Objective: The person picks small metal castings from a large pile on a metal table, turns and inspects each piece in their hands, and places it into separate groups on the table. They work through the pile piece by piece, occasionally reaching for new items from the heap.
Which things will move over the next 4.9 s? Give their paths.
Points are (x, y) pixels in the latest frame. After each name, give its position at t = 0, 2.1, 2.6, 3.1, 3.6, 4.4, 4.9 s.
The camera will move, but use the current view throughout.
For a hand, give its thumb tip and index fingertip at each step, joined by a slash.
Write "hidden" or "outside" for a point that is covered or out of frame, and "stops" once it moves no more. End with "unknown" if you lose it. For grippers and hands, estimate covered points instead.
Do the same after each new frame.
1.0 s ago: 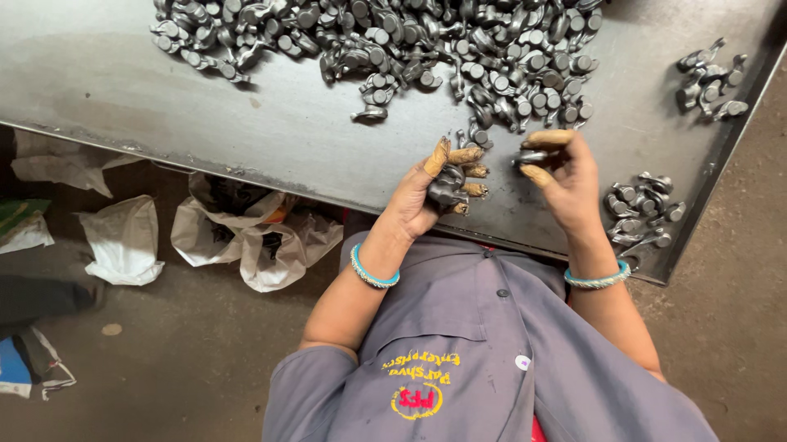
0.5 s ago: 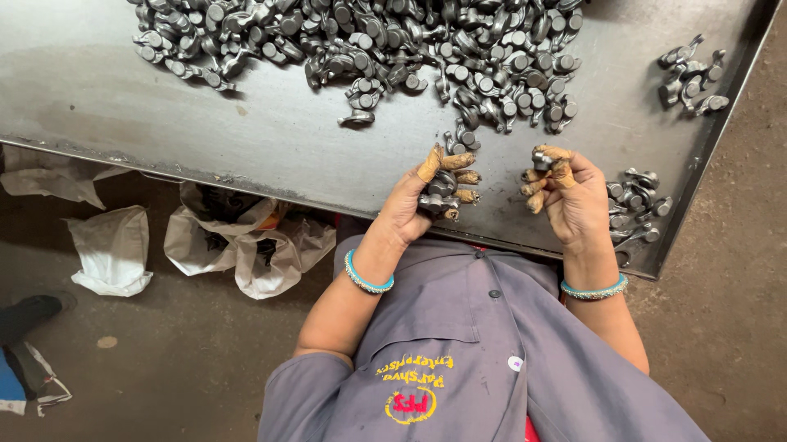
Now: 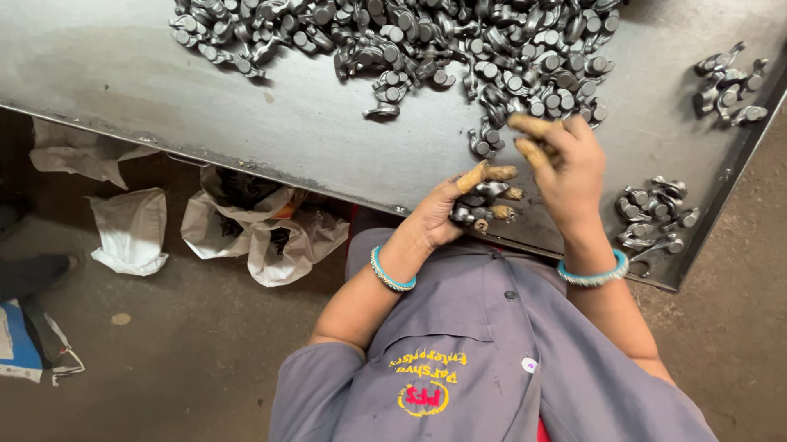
handful of grey metal castings: (480, 204) outside hidden hidden hidden hidden hidden
small grey metal casting: hidden (520, 158) (549, 181) (503, 179) hidden hidden hidden
small grey metal casting: hidden (512, 119) (512, 119) (512, 119) (523, 136) (497, 194) hidden
handful of grey metal castings: hidden hidden hidden (476, 190) (459, 179) (479, 204) (460, 195)
left hand: (477, 165)/(509, 171) (539, 24)/outside (491, 188)/(497, 107) (483, 154)/(504, 161) (466, 149)/(478, 153) (490, 161)/(506, 178) (490, 193)/(494, 185)
right hand: (522, 148)/(519, 124) (524, 165)/(523, 153) (563, 191)/(578, 167) (529, 172)/(527, 157) (506, 141)/(527, 124) (527, 174)/(530, 159) (534, 177)/(552, 158)

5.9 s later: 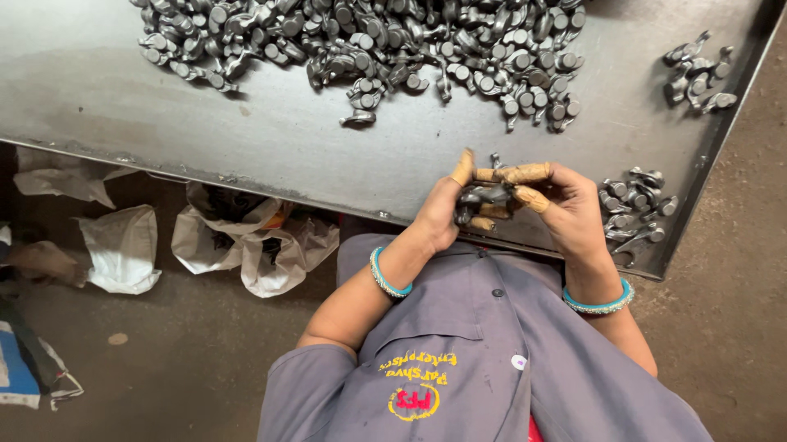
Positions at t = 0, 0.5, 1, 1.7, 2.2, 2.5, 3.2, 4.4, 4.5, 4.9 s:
small grey metal casting: (496, 163) (507, 167) (535, 171) hidden hidden hidden hidden hidden hidden hidden
handful of grey metal castings: (467, 209) (430, 184) (458, 198) (449, 190) (450, 198) (456, 201) (456, 198) (469, 202) (466, 201) (458, 195)
small grey metal casting: (510, 112) (510, 112) (510, 112) (509, 160) (515, 172) (523, 179) hidden hidden hidden hidden
small grey metal casting: hidden hidden hidden hidden (524, 102) (524, 102) (511, 111) hidden hidden hidden
small grey metal casting: hidden hidden hidden hidden hidden hidden hidden (526, 104) (525, 103) (511, 163)
left hand: (468, 160)/(499, 179) (425, 138)/(457, 159) (461, 154)/(492, 166) (441, 151)/(470, 160) (462, 175)/(476, 165) (470, 178)/(485, 169) (455, 160)/(480, 165) (459, 159)/(494, 169) (457, 161)/(489, 169) (450, 159)/(477, 164)
right hand: (524, 184)/(518, 170) (506, 172)/(521, 155) (551, 160)/(532, 161) (502, 167)/(510, 145) (526, 167)/(524, 150) (541, 173)/(533, 159) (490, 128)/(509, 100) (515, 130)/(531, 98) (511, 127)/(529, 93) (506, 179)/(523, 157)

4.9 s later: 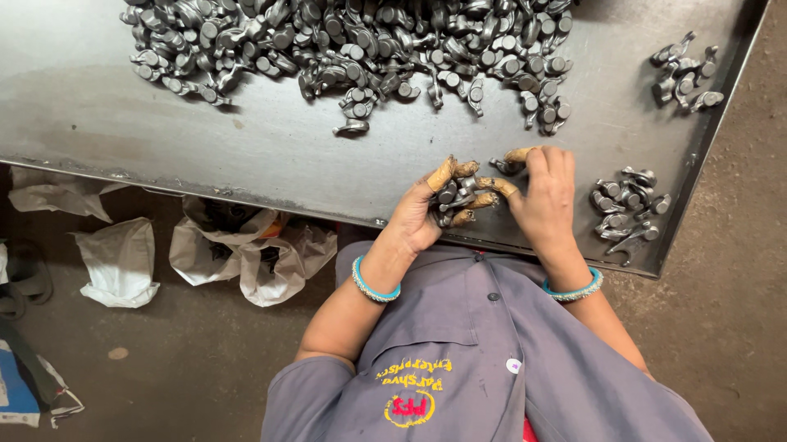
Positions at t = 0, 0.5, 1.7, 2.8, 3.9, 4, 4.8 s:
small grey metal casting: (505, 166) (538, 172) hidden hidden hidden hidden hidden
small grey metal casting: hidden hidden (505, 120) (531, 188) hidden hidden hidden
handful of grey metal castings: hidden hidden hidden hidden (469, 188) (467, 189) (410, 176)
right hand: (500, 182)/(517, 159) (547, 165)/(536, 159) (507, 126)/(513, 112) (544, 186)/(538, 174) (540, 176)/(539, 161) (537, 181)/(535, 166) (552, 157)/(571, 136)

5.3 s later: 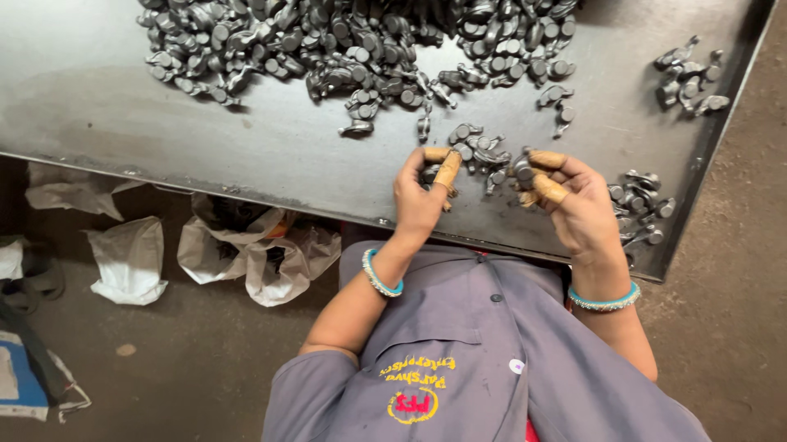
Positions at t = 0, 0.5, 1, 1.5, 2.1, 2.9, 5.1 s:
handful of grey metal castings: (432, 176) (432, 191) (442, 197) (460, 204) (440, 198) (419, 183) hidden
small grey metal casting: hidden (488, 154) (548, 167) hidden hidden hidden hidden
small grey metal casting: hidden hidden (503, 164) (503, 164) (518, 172) hidden hidden
left hand: (455, 165)/(452, 156) (425, 150)/(448, 165) (437, 155)/(458, 171) (453, 161)/(490, 178) (437, 162)/(470, 167) (407, 144)/(442, 141) unknown
right hand: (539, 179)/(533, 157) (476, 167)/(493, 145) (563, 150)/(545, 148) (529, 170)/(524, 152) (523, 176)/(527, 152) (500, 195)/(497, 176) (476, 170)/(477, 146)

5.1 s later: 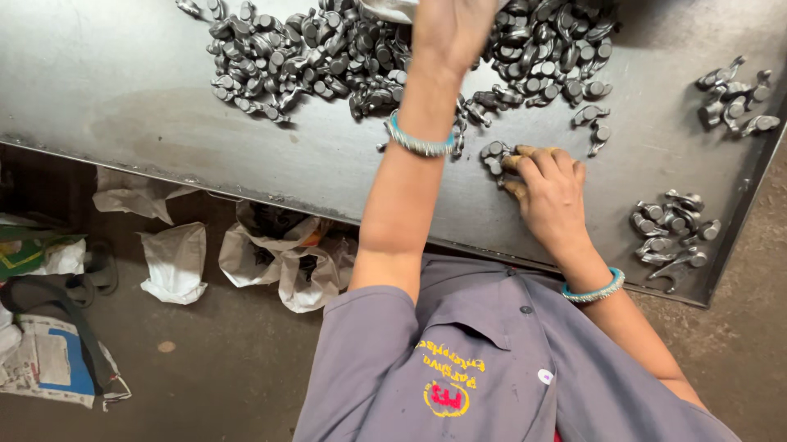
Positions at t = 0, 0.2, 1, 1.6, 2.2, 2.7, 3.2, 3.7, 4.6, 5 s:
small grey metal casting: (510, 166) (517, 175) (577, 201) hidden hidden hidden hidden hidden hidden hidden
small grey metal casting: hidden hidden hidden (512, 167) (544, 194) (487, 211) hidden hidden hidden hidden
small grey metal casting: hidden hidden hidden (519, 139) (519, 139) (519, 139) (534, 150) (538, 172) hidden hidden
small grey metal casting: hidden hidden hidden hidden (508, 165) (508, 165) (508, 165) (508, 165) (532, 159) (565, 176)
handful of grey metal castings: hidden hidden (500, 156) (470, 205) (488, 207) (484, 216) (465, 208) (480, 211) (453, 199) (477, 208)
right hand: (507, 186)/(509, 162) (514, 184)/(518, 174) (595, 189)/(571, 179) (534, 179)/(520, 160) (566, 195)/(560, 177) (532, 195)/(530, 176) (549, 157)/(561, 146) (546, 181)/(565, 167) (525, 164)/(543, 149) (576, 162)/(560, 160)

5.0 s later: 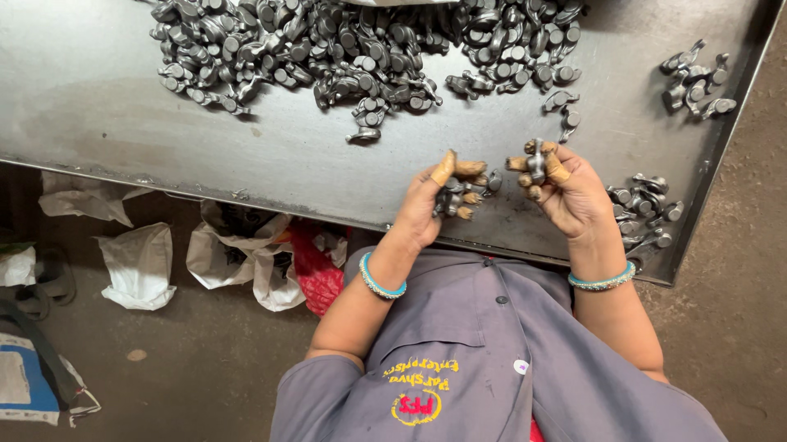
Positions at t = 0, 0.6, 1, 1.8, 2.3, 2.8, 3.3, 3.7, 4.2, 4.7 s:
small grey metal casting: (492, 182) (491, 192) (544, 180) hidden hidden hidden hidden hidden hidden hidden
handful of grey metal castings: (453, 198) (425, 186) (441, 195) (460, 9) hidden hidden hidden hidden hidden hidden
cluster of grey metal castings: hidden hidden (367, 118) (367, 118) (367, 118) (409, 125) (465, 130) stops
cluster of grey metal castings: hidden hidden (509, 63) (509, 63) (482, 44) (468, 97) (537, 109) stops
small grey metal casting: hidden hidden hidden hidden hidden hidden (538, 155) (536, 185) (581, 182) hidden
left hand: (447, 156)/(478, 166) (411, 146)/(443, 160) (428, 151)/(461, 169) outside (384, 153)/(335, 58) (412, 171)/(389, 101) (480, 162)/(455, 109) (495, 190)/(486, 161) (487, 191)/(489, 165) (467, 178)/(466, 150)
right hand: (548, 148)/(532, 146) (491, 200)/(490, 176) (562, 166)/(541, 167) (536, 142)/(538, 133) (477, 65)/(487, 21) (468, 88)/(469, 78) (551, 166)/(557, 149) (553, 188)/(544, 175) (588, 190)/(591, 176) (520, 173)/(554, 148)

